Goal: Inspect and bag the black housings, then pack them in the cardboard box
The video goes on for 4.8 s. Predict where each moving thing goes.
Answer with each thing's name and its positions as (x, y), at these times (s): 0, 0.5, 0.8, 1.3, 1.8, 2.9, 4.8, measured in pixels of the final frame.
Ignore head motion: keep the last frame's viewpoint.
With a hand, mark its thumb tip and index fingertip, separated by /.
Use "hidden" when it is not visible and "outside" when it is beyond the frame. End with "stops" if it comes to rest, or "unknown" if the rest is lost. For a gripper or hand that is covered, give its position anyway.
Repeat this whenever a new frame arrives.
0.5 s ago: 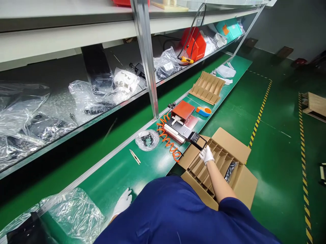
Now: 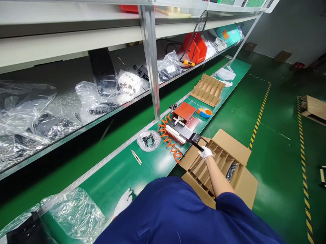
black plastic housing: (189, 136) (204, 141) (173, 145) (71, 153) (54, 155) (61, 161) (19, 180)
right hand: (203, 142)/(201, 144) (225, 148)/(224, 146) (193, 123)/(193, 121) (109, 186)/(115, 156) (105, 177)/(102, 160) (107, 168)/(104, 156) (113, 198)/(123, 190)

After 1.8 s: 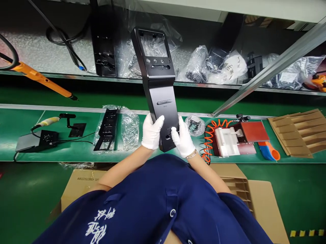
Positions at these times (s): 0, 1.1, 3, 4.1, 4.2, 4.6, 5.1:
black plastic housing: (159, 90) (160, 97) (142, 91) (166, 120) (166, 120) (164, 121) (167, 116)
left hand: (165, 114)/(160, 113) (165, 112)/(171, 109) (126, 89)/(147, 93) (157, 111)/(169, 115) (157, 111)/(169, 115) (156, 110)/(170, 117) (159, 116)/(156, 118)
right hand: (173, 128)/(175, 115) (184, 125)/(181, 114) (169, 145)/(175, 146) unknown

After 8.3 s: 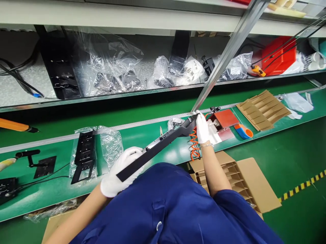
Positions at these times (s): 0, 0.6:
right hand: (196, 113)/(193, 110) (165, 120)/(163, 118)

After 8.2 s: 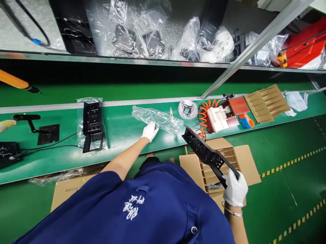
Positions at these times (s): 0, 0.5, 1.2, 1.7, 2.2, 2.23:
black plastic housing: (210, 157) (218, 160) (202, 149) (194, 147) (174, 135) (174, 136)
clear plastic bag: (157, 120) (155, 118) (158, 124) (158, 127) (160, 130) (160, 130)
left hand: (158, 130)/(156, 125) (181, 131)/(178, 130) (175, 138)/(172, 139) (176, 140)/(175, 142) (182, 141)/(182, 146) (182, 142)/(181, 147)
right hand: (229, 167)/(229, 173) (239, 175)/(237, 180) (223, 156)/(221, 160) (212, 153)/(212, 155) (189, 142)/(190, 143) (188, 141)/(190, 143)

